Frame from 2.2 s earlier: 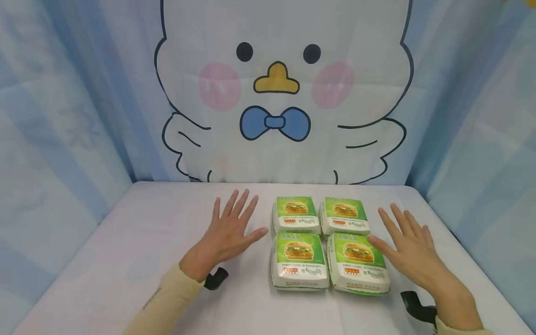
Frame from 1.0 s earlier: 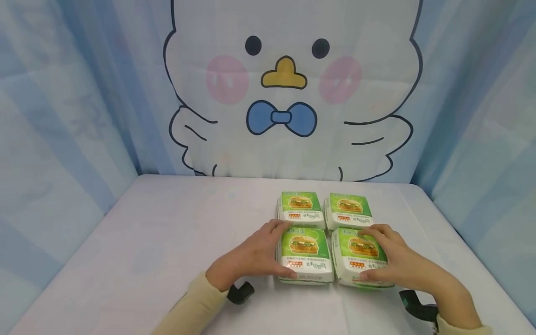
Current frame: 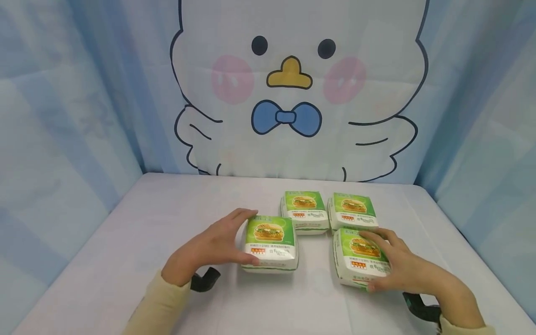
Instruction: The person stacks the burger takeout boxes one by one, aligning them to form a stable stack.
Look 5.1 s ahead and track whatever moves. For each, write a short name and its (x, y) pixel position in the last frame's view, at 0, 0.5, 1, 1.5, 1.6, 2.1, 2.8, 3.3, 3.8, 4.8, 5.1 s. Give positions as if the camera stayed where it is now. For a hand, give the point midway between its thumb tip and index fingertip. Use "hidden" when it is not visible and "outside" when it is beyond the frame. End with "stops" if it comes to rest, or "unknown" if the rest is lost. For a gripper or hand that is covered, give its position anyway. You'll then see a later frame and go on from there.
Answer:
green and white burger box: (270, 244) (263, 246) (261, 252) (264, 254) (264, 255) (264, 256) (264, 256) (264, 256) (264, 262) (263, 276) (263, 276)
green and white burger box: (363, 258) (362, 258) (362, 256) (352, 244) (349, 243) (341, 235) (334, 233) (315, 234) (297, 234) (274, 240) (268, 240)
left hand: (262, 236) (256, 237) (253, 241) (256, 245) stops
right hand: (359, 256) (359, 257) (358, 252) (350, 240) (347, 239) (339, 233) (331, 232) (314, 232) (298, 232) (283, 241) (279, 240)

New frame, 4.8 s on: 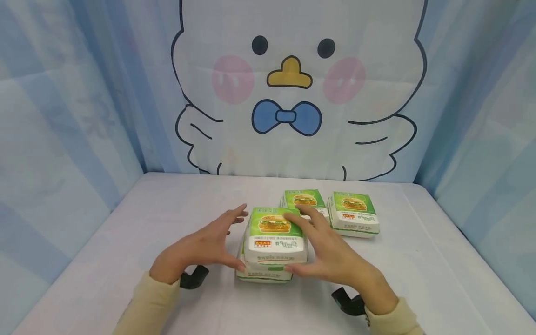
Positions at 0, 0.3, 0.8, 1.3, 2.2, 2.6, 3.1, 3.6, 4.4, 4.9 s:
green and white burger box: (353, 213) (353, 213) (353, 213) (353, 213) (353, 213) (353, 215) (352, 215) (355, 217) (358, 226) (359, 221)
right hand: (284, 239) (280, 237) (284, 237) (311, 219) (352, 209) (350, 214) (350, 217) (353, 219) (360, 224) (363, 220)

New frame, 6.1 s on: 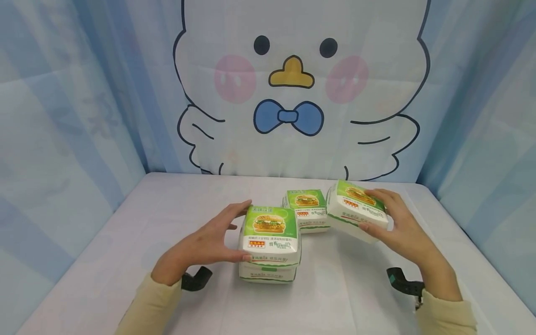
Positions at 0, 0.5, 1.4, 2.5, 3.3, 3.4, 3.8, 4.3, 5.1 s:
green and white burger box: (358, 211) (347, 211) (324, 210) (279, 211) (270, 213) (270, 214) stops
left hand: (255, 227) (255, 227) (256, 227) (254, 226) (253, 227) (253, 227) (253, 228) (246, 220) (249, 216)
right hand: (362, 207) (352, 206) (330, 205) (286, 210) (283, 214) (283, 213) (286, 216) (296, 210) (317, 203)

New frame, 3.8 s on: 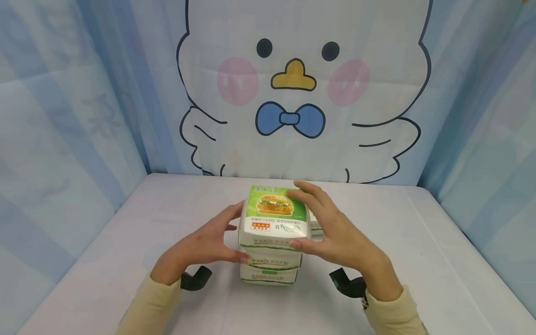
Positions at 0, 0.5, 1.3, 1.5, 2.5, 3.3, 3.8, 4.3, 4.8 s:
green and white burger box: (316, 224) (316, 224) (316, 224) (316, 224) (320, 218) (324, 225) (331, 228) (334, 231) (337, 224)
left hand: (256, 228) (249, 221) (252, 217) (252, 217) stops
right hand: (288, 217) (299, 211) (319, 205) (318, 212) (315, 220) (325, 216) (327, 221) (327, 220) (333, 211)

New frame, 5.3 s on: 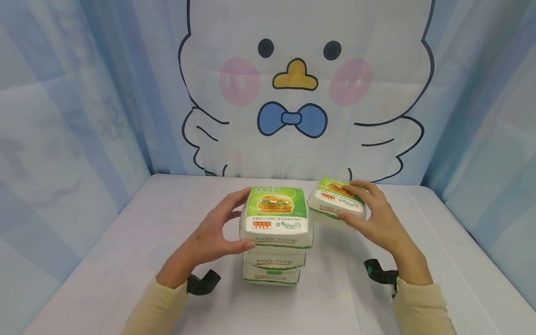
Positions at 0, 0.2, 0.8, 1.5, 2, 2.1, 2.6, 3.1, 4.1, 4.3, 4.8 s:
green and white burger box: (337, 202) (338, 198) (343, 185) (328, 172) (306, 178) (301, 179) (282, 190) (279, 191) (279, 190) (281, 191) (281, 194)
right hand: (342, 200) (344, 196) (350, 181) (338, 167) (317, 173) (313, 174) (293, 188) (290, 192) (290, 195) (292, 196) (294, 199)

